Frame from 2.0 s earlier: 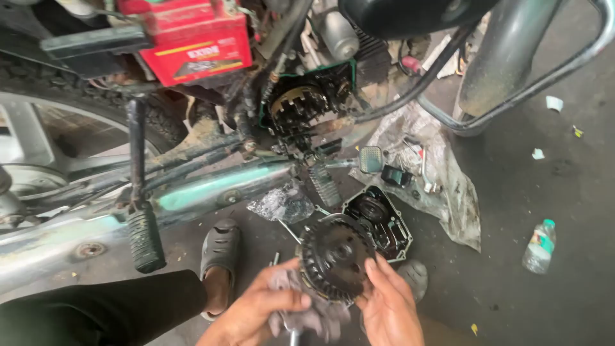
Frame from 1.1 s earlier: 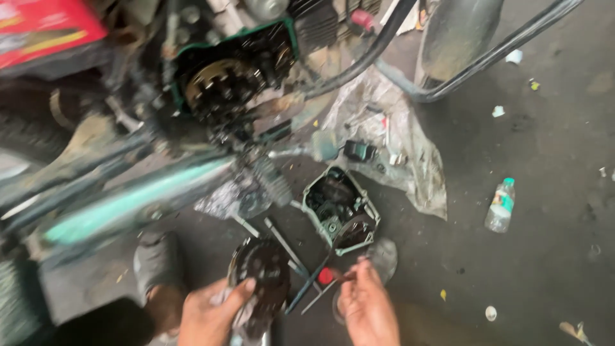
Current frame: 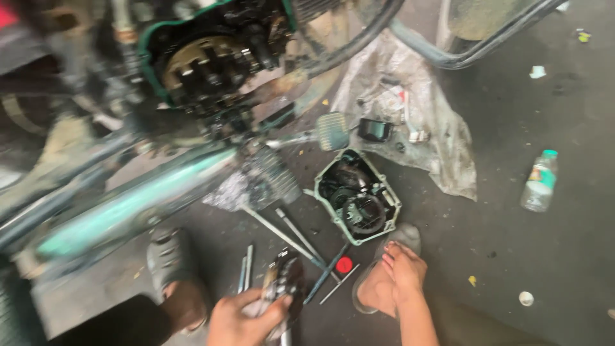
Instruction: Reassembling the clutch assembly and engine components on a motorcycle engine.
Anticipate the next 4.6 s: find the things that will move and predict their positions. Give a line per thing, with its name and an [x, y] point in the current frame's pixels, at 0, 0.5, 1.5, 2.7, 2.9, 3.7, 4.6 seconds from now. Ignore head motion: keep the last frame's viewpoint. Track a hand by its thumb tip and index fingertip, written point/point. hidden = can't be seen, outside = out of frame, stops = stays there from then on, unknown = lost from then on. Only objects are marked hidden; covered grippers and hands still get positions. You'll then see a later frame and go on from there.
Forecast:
splined clutch center hub: [283, 291] [298, 297] [286, 299] [275, 282] [279, 283] [276, 281] [253, 311]
greyish-pink rag: [256, 309] [271, 343] outside [254, 330] [259, 324] [240, 325] outside
dark clutch friction ring: hidden [312, 297] [322, 287] [295, 222] stops
left hand: [289, 300]/[279, 303] [295, 333]/[293, 327] [280, 331]/[290, 304] [272, 320]/[277, 296] [277, 320]/[275, 293] [253, 305]/[269, 285] outside/[251, 327]
right hand: [391, 246]/[389, 243] [302, 300]/[321, 263] [336, 280]/[326, 252] [285, 289]/[291, 260] [287, 285]/[295, 267] [268, 324]/[303, 245] outside/[273, 255]

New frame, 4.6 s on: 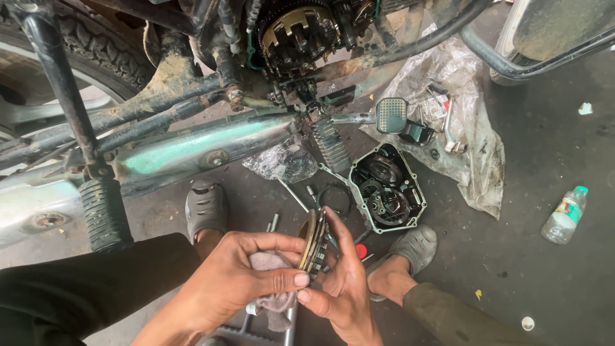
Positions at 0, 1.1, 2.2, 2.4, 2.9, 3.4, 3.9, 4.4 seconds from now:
splined clutch center hub: [314, 244] [311, 241] [284, 229] [289, 239] [301, 247] [310, 249] [310, 257] [318, 258]
greyish-pink rag: [273, 288] [270, 277] [251, 257] [254, 262] [266, 266] [279, 285] [276, 298] [279, 294]
silver steel clutch ring: hidden hidden [350, 247] [387, 208] [384, 209] [388, 222] stops
left hand: [303, 279]/[310, 257] [295, 276]/[300, 247] [276, 266]/[278, 240] [280, 271]/[279, 246] [286, 276]/[291, 256] [298, 292]/[306, 262] [297, 312]/[312, 271] [300, 308]/[315, 265]
right hand: [302, 293]/[328, 212] [308, 292]/[336, 208] [341, 257]/[369, 209] [364, 226]/[403, 204] [374, 230]/[393, 201] [333, 248]/[325, 220] [323, 264]/[313, 232] [333, 260]/[320, 229]

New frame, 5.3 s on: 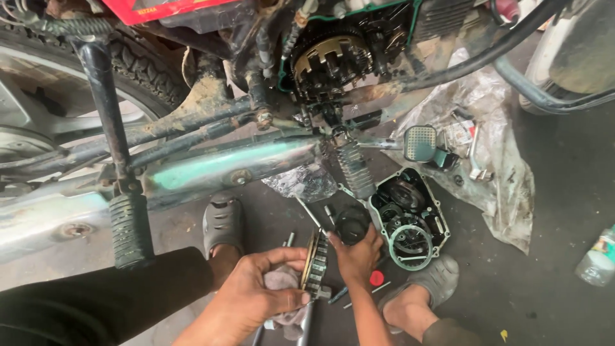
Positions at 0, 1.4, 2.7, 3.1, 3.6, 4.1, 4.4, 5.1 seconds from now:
splined clutch center hub: [315, 263] [333, 288] [338, 287] [339, 312] [351, 328] [357, 323] [346, 321] [312, 300]
greyish-pink rag: [284, 293] [289, 343] [296, 333] [301, 322] outside [326, 342] [317, 337] outside
silver steel clutch ring: hidden hidden hidden hidden hidden hidden [373, 307] [404, 236]
left hand: [306, 302]/[314, 265] [317, 310]/[321, 307] [320, 305]/[323, 298] outside/[317, 268] outside/[341, 265] [327, 333]/[337, 267] [323, 330]/[326, 258] [285, 335]/[318, 257]
right hand: [330, 241]/[372, 226] [318, 331]/[346, 252] [321, 323]/[360, 251] [359, 345]/[336, 263] [378, 345]/[334, 279] [390, 342]/[344, 280] [421, 319]/[377, 271] [390, 254]/[423, 226]

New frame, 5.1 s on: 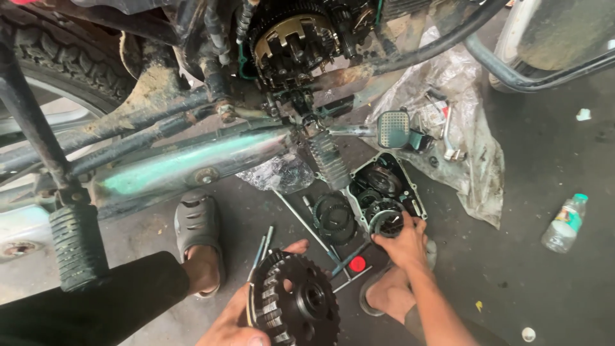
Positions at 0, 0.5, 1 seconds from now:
splined clutch center hub: [296, 301] [304, 317] [320, 327]
silver steel clutch ring: [387, 221] [391, 236] [391, 236]
left hand: [266, 344]/[301, 252] [283, 337]/[314, 265] outside/[328, 304]
right hand: [374, 239]/[406, 209] [347, 278]/[355, 235] outside/[351, 280]

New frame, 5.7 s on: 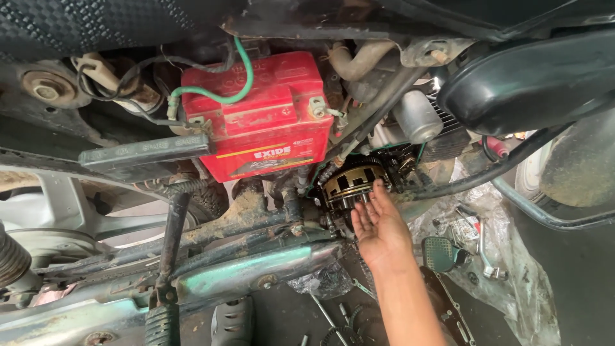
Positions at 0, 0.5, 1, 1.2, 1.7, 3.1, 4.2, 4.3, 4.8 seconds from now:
splined clutch center hub: hidden hidden hidden outside [314, 327] [333, 260] stops
round clutch pressure plate: [354, 197] [358, 197] [384, 226] [397, 261] [400, 328] outside outside outside outside
greyish-pink rag: hidden hidden hidden hidden [283, 337] [306, 265] [288, 339] stops
dark clutch friction ring: hidden hidden [385, 232] [390, 264] [402, 337] outside outside outside outside
right hand: [376, 184]/[370, 190] [367, 200]/[366, 195] [395, 232]/[394, 227] [413, 270]/[411, 262] [421, 345]/[413, 328] outside outside outside outside

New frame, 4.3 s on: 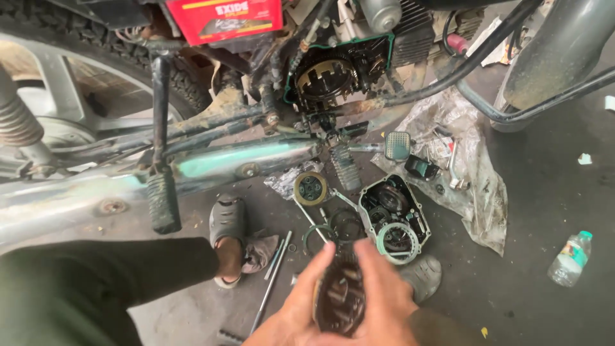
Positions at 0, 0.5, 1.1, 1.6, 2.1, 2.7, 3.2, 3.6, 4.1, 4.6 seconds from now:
round clutch pressure plate: [338, 296] [299, 280] [302, 273] [315, 285] [341, 268] [312, 198] [316, 203] [313, 208] [311, 205] [316, 203]
greyish-pink rag: [259, 253] [259, 253] [259, 253] [259, 253] [276, 244] [273, 275] [278, 260] hidden hidden hidden
dark clutch friction ring: [341, 296] [377, 289] [315, 237] [315, 237] [315, 237] [315, 237] [315, 237] [315, 237] [315, 237] hidden
left hand: [318, 247]/[362, 265] [284, 247]/[311, 254] [282, 242]/[314, 246] [307, 256]/[325, 273] [278, 272]/[275, 243] [267, 282]/[258, 271] [269, 257]/[270, 250] [308, 214]/[305, 217] [303, 214]/[294, 203] [282, 236]/[277, 236]
right hand: [335, 310]/[365, 245] [389, 281]/[380, 272] [356, 250]/[362, 250] [295, 321]/[318, 252] [322, 275]/[345, 255] [298, 210]/[324, 184] [310, 208]/[325, 195] [325, 198]/[324, 204] [323, 195]/[329, 192] [314, 207]/[337, 201]

